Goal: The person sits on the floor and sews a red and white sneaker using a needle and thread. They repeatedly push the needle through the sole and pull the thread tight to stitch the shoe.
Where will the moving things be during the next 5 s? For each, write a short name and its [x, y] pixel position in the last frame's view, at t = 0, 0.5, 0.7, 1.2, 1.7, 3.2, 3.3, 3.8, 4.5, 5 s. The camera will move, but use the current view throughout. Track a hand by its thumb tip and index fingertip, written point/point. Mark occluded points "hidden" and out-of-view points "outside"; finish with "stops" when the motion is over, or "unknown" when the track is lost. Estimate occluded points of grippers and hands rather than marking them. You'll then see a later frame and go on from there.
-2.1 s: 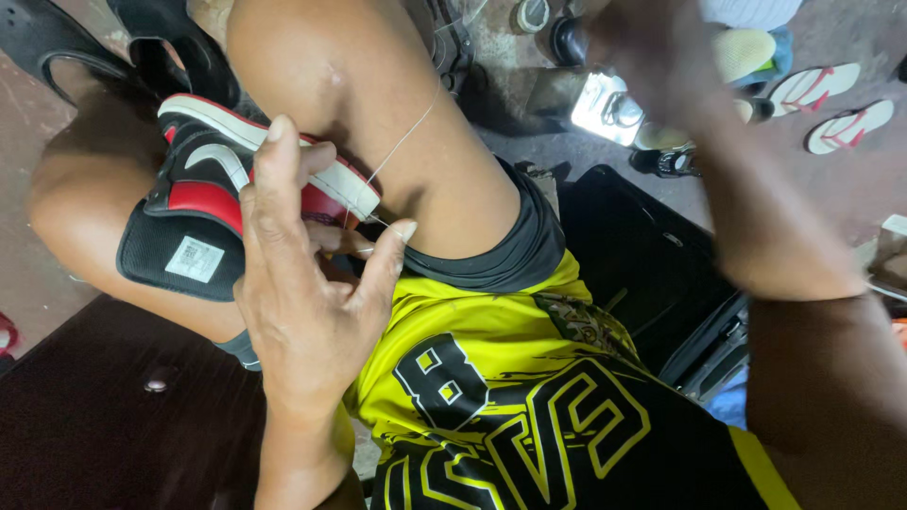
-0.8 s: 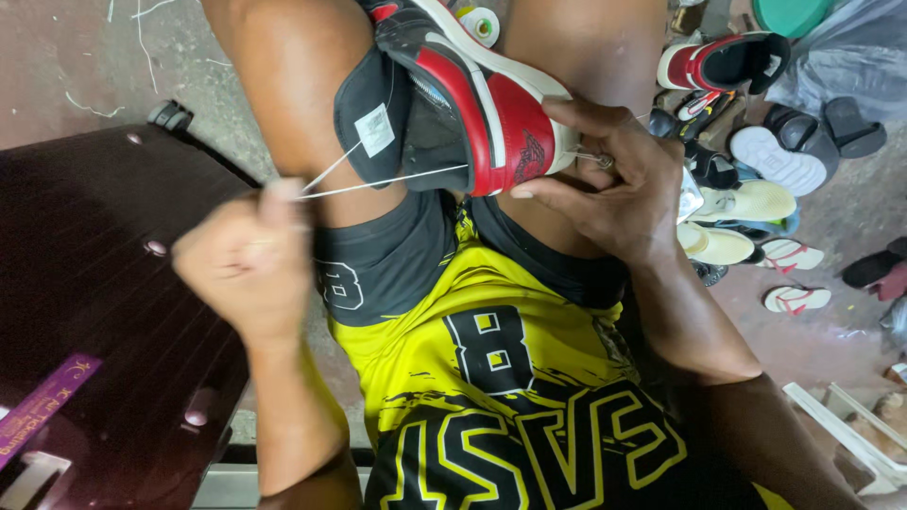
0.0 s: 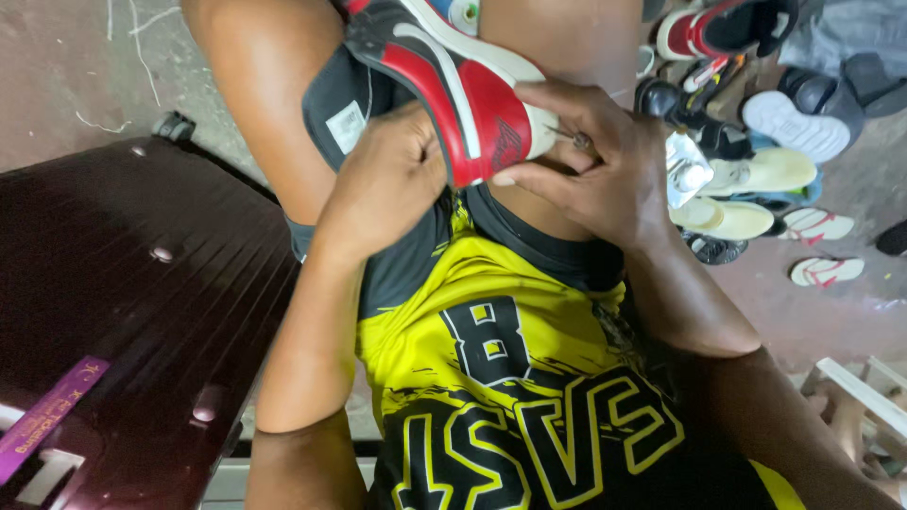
red, black and white sneaker: [439, 82] [440, 86] [439, 89] [434, 71] [412, 66] [530, 170] [529, 169] [535, 180] [488, 133] [483, 96]
stitching awl with wooden handle: [578, 140] [616, 150] [604, 157] [577, 134] [547, 108] hidden hidden hidden hidden hidden
white sewing thread: [418, 176] [510, 165] [554, 159] [604, 88] hidden [660, 135] stops
left hand: [462, 146]/[456, 142] [456, 144]/[439, 150] [458, 162]/[460, 148] [477, 163]/[477, 154] [457, 141]/[467, 135] [527, 242]/[534, 214] [528, 240]/[537, 212] [521, 249]/[528, 227] [494, 209]/[503, 181] [493, 168]/[491, 130]
right hand: [506, 176]/[539, 82] [543, 193]/[589, 77] [561, 172]/[577, 157] [497, 154]/[520, 161] [490, 100]/[510, 115] unknown

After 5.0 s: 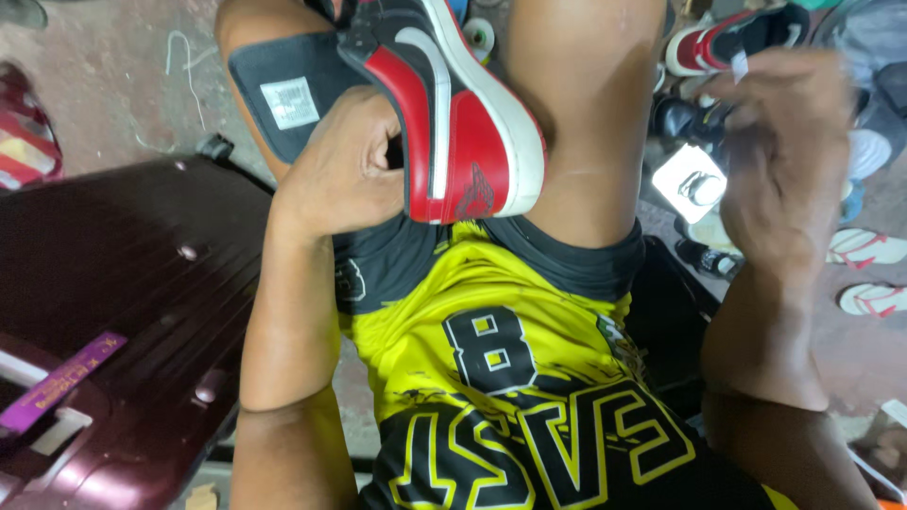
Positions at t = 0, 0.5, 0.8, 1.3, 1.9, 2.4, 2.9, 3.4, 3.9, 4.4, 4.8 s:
red, black and white sneaker: [437, 102] [465, 125] [464, 126] [463, 127] [461, 122] [445, 122] [445, 125] [494, 136] [466, 138] [454, 128] [437, 112]
stitching awl with wooden handle: hidden [613, 216] [591, 214] [573, 196] [558, 173] [527, 175] [583, 178] [641, 182] [627, 188] [612, 180] [617, 180]
white sewing thread: [605, 136] [605, 136] [605, 136] [605, 136] [605, 136] [605, 136] [605, 136] [388, 228] [396, 153] [417, 171] [440, 193]
left hand: [450, 168]/[446, 133] [475, 181]/[461, 155] [476, 184]/[458, 163] [471, 187]/[453, 165] [464, 185]/[456, 163] [450, 181]/[442, 165] [457, 168]/[450, 143] [356, 246]/[350, 250] [501, 188]/[497, 177] [460, 185]/[445, 174] [412, 208]/[407, 213]
right hand: [726, 142]/[701, 148] [591, 201]/[574, 176] [592, 206]/[567, 180] [609, 215]/[569, 185] [585, 201]/[562, 171] [551, 197]/[530, 174] [536, 183]/[542, 170] [602, 169]/[613, 176] [592, 178]/[595, 186] [581, 181]/[585, 181] [580, 182]/[584, 173]

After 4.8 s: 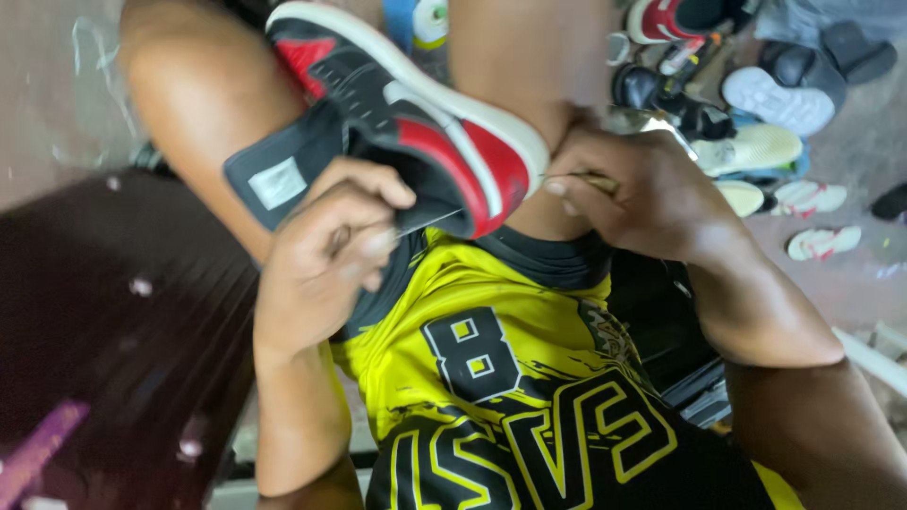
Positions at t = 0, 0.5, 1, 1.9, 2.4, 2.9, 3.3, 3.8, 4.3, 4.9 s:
red, black and white sneaker: [404, 120] [390, 128] [382, 133] [400, 134] [399, 129] [413, 116] [404, 117] [414, 123] stops
stitching awl with wooden handle: [595, 181] hidden hidden [594, 160] [622, 186] [556, 198] [623, 157] [558, 195] [558, 194] [581, 167]
white sewing thread: [425, 224] [563, 132] [554, 134] [549, 160] [540, 182] [513, 208] [546, 145] [524, 173] [519, 178] [521, 197]
left hand: [393, 234]/[388, 238] [408, 183]/[429, 196] [415, 198]/[436, 188] [442, 197]/[452, 191] [528, 226]/[527, 195] [492, 215]/[492, 177] [501, 223]/[531, 169] [467, 212]/[488, 175] [473, 212]/[496, 178] [505, 207]/[508, 189]
right hand: [559, 185]/[561, 176] [541, 208]/[519, 171] [522, 216]/[518, 180] [563, 190]/[630, 157] [567, 179]/[641, 181] [534, 204]/[567, 189] [575, 156]/[585, 164] [513, 205]/[525, 200] [513, 205]/[520, 197] [542, 192]/[545, 199]

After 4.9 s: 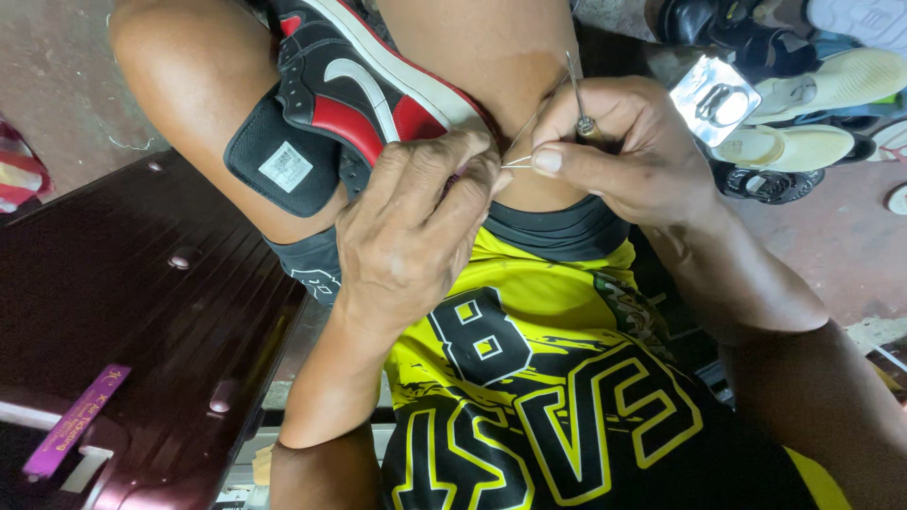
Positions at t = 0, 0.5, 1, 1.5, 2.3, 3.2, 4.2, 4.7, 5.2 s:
red, black and white sneaker: [368, 92] [359, 94] [378, 77] [352, 87] [385, 109] [413, 80] [399, 54] [403, 64] [393, 75]
stitching awl with wooden handle: [585, 125] [596, 152] hidden hidden [532, 159] [584, 117] [567, 103] [556, 102] [535, 119]
white sewing thread: [519, 163] [516, 178] [518, 134] [519, 114] [510, 166] hidden [484, 124] [310, 165] hidden
left hand: [488, 178]/[485, 159] [457, 200]/[455, 116] [530, 210]/[435, 69] [527, 207]/[433, 75] [411, 174]/[405, 171] [457, 155]/[410, 129] [407, 129]/[371, 147] [212, 206]/[221, 224] [400, 136]/[390, 114]
right hand: [540, 157]/[545, 164] [544, 187]/[557, 181] [558, 99]/[560, 88] outside [470, 211]/[486, 114] [514, 153]/[563, 70] [486, 124]/[544, 55] [481, 128]/[527, 60] [473, 149]/[511, 61]

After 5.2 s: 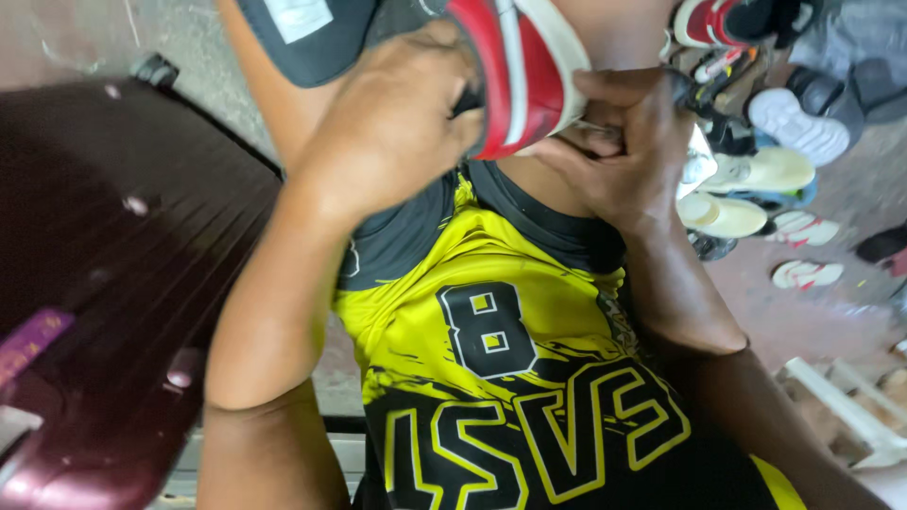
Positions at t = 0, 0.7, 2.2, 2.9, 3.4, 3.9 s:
red, black and white sneaker: [482, 57] [485, 48] [526, 13] [508, 68] [471, 75] outside
stitching awl with wooden handle: [595, 130] [617, 132] [669, 88] [660, 170] [690, 164] hidden
left hand: [479, 115]/[473, 92] [508, 118]/[510, 83] [527, 56]/[518, 28] [484, 109]/[475, 101] [468, 137]/[494, 99] [505, 106]/[520, 91]
right hand: [527, 147]/[587, 74] [540, 165]/[589, 89] [574, 122]/[661, 49] [567, 197]/[644, 90] [620, 161]/[631, 165] [513, 52]/[559, 88]

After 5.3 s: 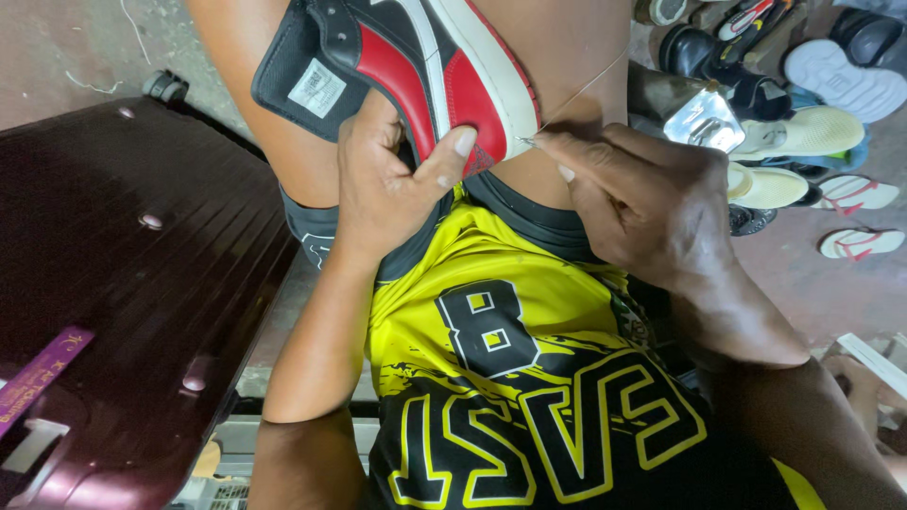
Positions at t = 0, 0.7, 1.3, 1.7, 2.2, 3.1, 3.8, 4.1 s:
red, black and white sneaker: [425, 71] [409, 54] [467, 60] [465, 65] [413, 29] [407, 32] [401, 30] [411, 32]
stitching awl with wooden handle: [556, 153] [594, 139] [627, 127] [626, 127] [582, 124] hidden hidden hidden
white sewing thread: [584, 88] [584, 88] [418, 187] [445, 154] hidden hidden hidden hidden
left hand: [467, 129]/[446, 94] [468, 104]/[435, 73] [315, 214]/[341, 227] [348, 196]/[344, 168] [450, 163]/[461, 126] [443, 110]/[443, 130] [443, 125]/[463, 124] [449, 122]/[464, 125]
right hand: [574, 157]/[544, 125] [515, 154]/[500, 135] [586, 116]/[602, 117] [586, 119]/[600, 116] [557, 135]/[574, 107] [561, 142]/[538, 90] [559, 138]/[547, 104] [556, 122]/[601, 104]

